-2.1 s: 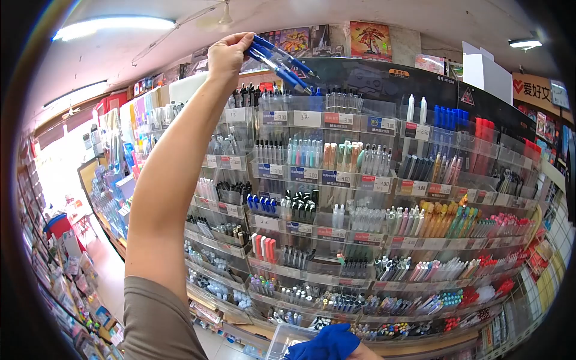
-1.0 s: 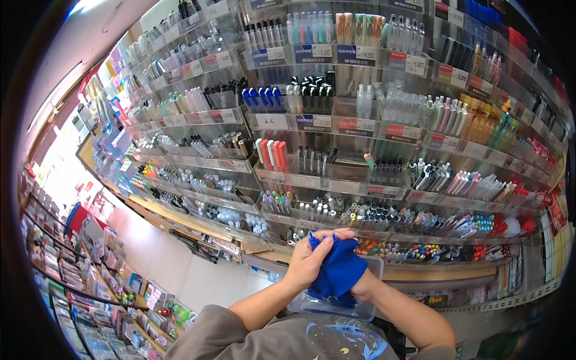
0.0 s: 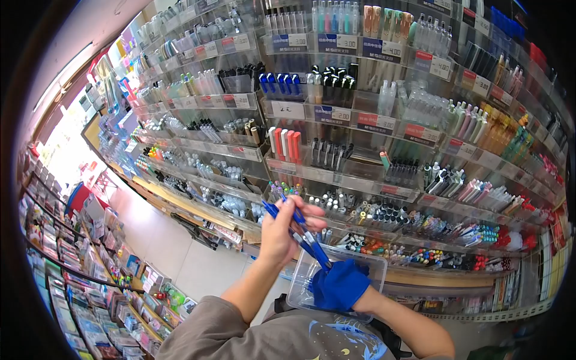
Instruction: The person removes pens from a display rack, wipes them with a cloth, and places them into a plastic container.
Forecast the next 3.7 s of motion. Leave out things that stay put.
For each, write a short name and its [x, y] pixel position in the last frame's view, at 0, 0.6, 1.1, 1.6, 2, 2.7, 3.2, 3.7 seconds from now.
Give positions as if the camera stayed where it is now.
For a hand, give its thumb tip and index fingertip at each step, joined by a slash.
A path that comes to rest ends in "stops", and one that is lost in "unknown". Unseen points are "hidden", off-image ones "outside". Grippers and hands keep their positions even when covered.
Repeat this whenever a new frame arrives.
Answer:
blue cloth: [340, 284] [345, 275] [352, 259] [333, 272] [338, 282] [364, 256] [358, 251] [364, 252]
small bunch of blue pens: [301, 234] [320, 245] [320, 247] [315, 239] [315, 240] [315, 240] [341, 279] [333, 271]
left hand: [294, 204]/[307, 209] [325, 230]/[330, 231] [317, 220]/[330, 224] [320, 216]/[329, 218] [315, 212]/[325, 215] [327, 260]/[333, 262] [353, 288]/[346, 296] [339, 285]/[337, 291]
right hand: [323, 289]/[323, 278] [330, 276]/[330, 264] [342, 248]/[331, 242] [319, 269]/[312, 260] [322, 279]/[318, 273] [357, 255]/[351, 243] [345, 251]/[350, 237] [351, 252]/[353, 236]

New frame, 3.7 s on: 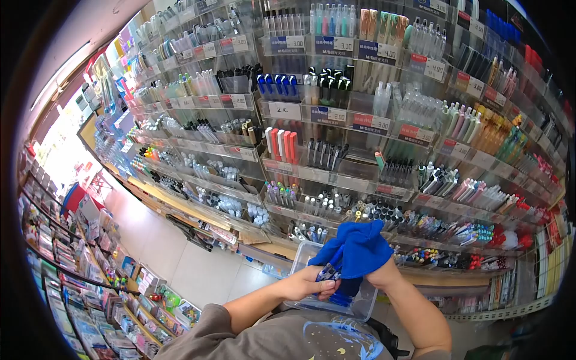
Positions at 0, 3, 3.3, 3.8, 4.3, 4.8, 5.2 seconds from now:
blue cloth: [360, 250] [363, 267] stops
left hand: [335, 284]/[334, 290] outside outside outside outside outside outside
right hand: [347, 251]/[349, 234] [354, 259]/[335, 267] [353, 259]/[336, 264] [354, 257]/[337, 262] stops

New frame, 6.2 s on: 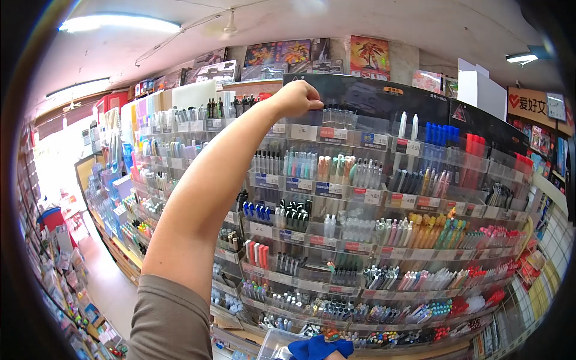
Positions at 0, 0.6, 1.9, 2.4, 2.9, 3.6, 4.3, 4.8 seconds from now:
blue cloth: [320, 348] [314, 348] outside [314, 349] [321, 342] [318, 344] [304, 355] [313, 357]
small bunch of blue pens: hidden [294, 171] [275, 321] [304, 356] [300, 343] [300, 350] [282, 322] [283, 332]
left hand: [321, 104]/[316, 102] [273, 132]/[271, 141] [278, 320]/[286, 326] [306, 354]/[310, 354] [303, 353]/[303, 356] [300, 354]/outside [293, 334]/[297, 330] [276, 326]/[272, 319]
right hand: [316, 335]/[297, 338] [323, 330]/[300, 334] outside/[288, 356] [299, 349]/[301, 341] [308, 332]/[306, 329] [306, 336]/[299, 335] [293, 341]/[286, 333] [303, 344]/[297, 347]

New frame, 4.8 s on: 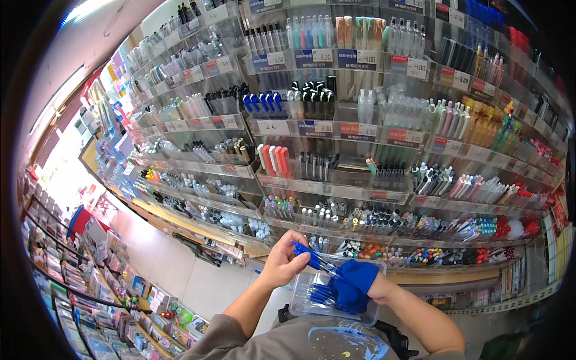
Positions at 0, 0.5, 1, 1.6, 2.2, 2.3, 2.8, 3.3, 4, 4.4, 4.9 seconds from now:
blue cloth: [354, 283] [429, 239] [356, 277] [387, 267] stops
small bunch of blue pens: [319, 261] [303, 253] [309, 255] [332, 256] [262, 20] outside outside outside hidden hidden hidden
left hand: [310, 254]/[303, 245] [282, 242]/[276, 238] [290, 245]/[285, 241] [315, 248]/[320, 230] [217, 14]/[222, 7] outside outside outside [342, 17]/[342, 0] [331, 274]/[338, 264] [324, 266]/[328, 265]
right hand: [343, 273]/[337, 276] [413, 236]/[413, 232] [352, 278]/[357, 246] [342, 274]/[339, 274] [347, 283]/[345, 272] [345, 287]/[343, 277] [346, 289]/[343, 281] [344, 290]/[342, 283] [348, 292]/[343, 289] [329, 292]/[330, 284] [317, 288]/[316, 284]

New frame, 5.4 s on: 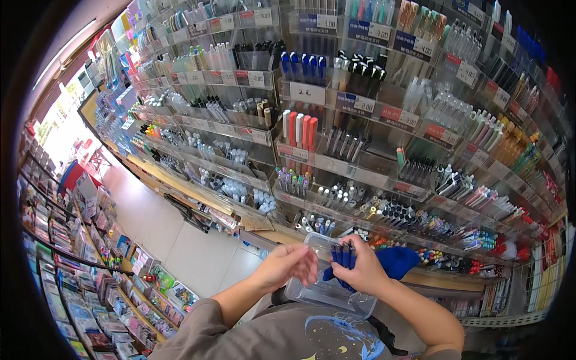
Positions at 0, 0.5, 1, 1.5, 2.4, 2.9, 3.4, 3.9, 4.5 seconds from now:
large bunch of blue pens: [343, 264] [324, 259] [330, 268] [319, 264] [313, 249] [307, 250] [311, 254] [309, 253] [303, 252]
blue pen: hidden hidden [348, 257] [383, 194] outside stops
blue pen: hidden hidden hidden hidden hidden hidden [333, 249] outside outside
left hand: [304, 246]/[317, 262] [323, 250]/[336, 259] [339, 276]/[347, 271] [333, 270]/[337, 263] [326, 272]/[329, 270] [322, 276]/[327, 269] [323, 281]/[331, 269] [323, 279]/[328, 275] [319, 279]/[323, 276]
right hand: [335, 267]/[341, 249] [325, 299]/[311, 283] [356, 248]/[359, 235] [412, 163]/[421, 148] outside outside [324, 248]/[331, 235] unknown

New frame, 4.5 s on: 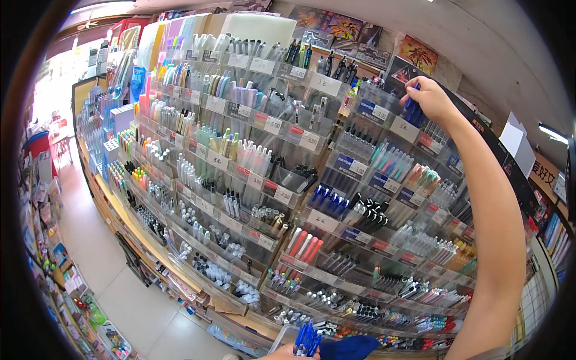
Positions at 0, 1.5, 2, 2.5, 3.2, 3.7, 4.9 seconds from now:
large bunch of blue pens: [307, 341] [307, 351] [308, 343] [309, 343] [319, 350] [324, 349] [344, 343]
blue pen: hidden [374, 253] [419, 84] [403, 100] stops
left hand: [317, 359]/[317, 357] outside/[324, 352] outside/[323, 351] outside/[324, 352] outside outside [324, 357]/[323, 343]
right hand: [408, 85]/[406, 89] [416, 227]/[416, 226] [438, 57]/[439, 54] [402, 87]/[405, 79] [321, 358]/[315, 346] [314, 346]/[320, 340] [334, 340]/[342, 337]

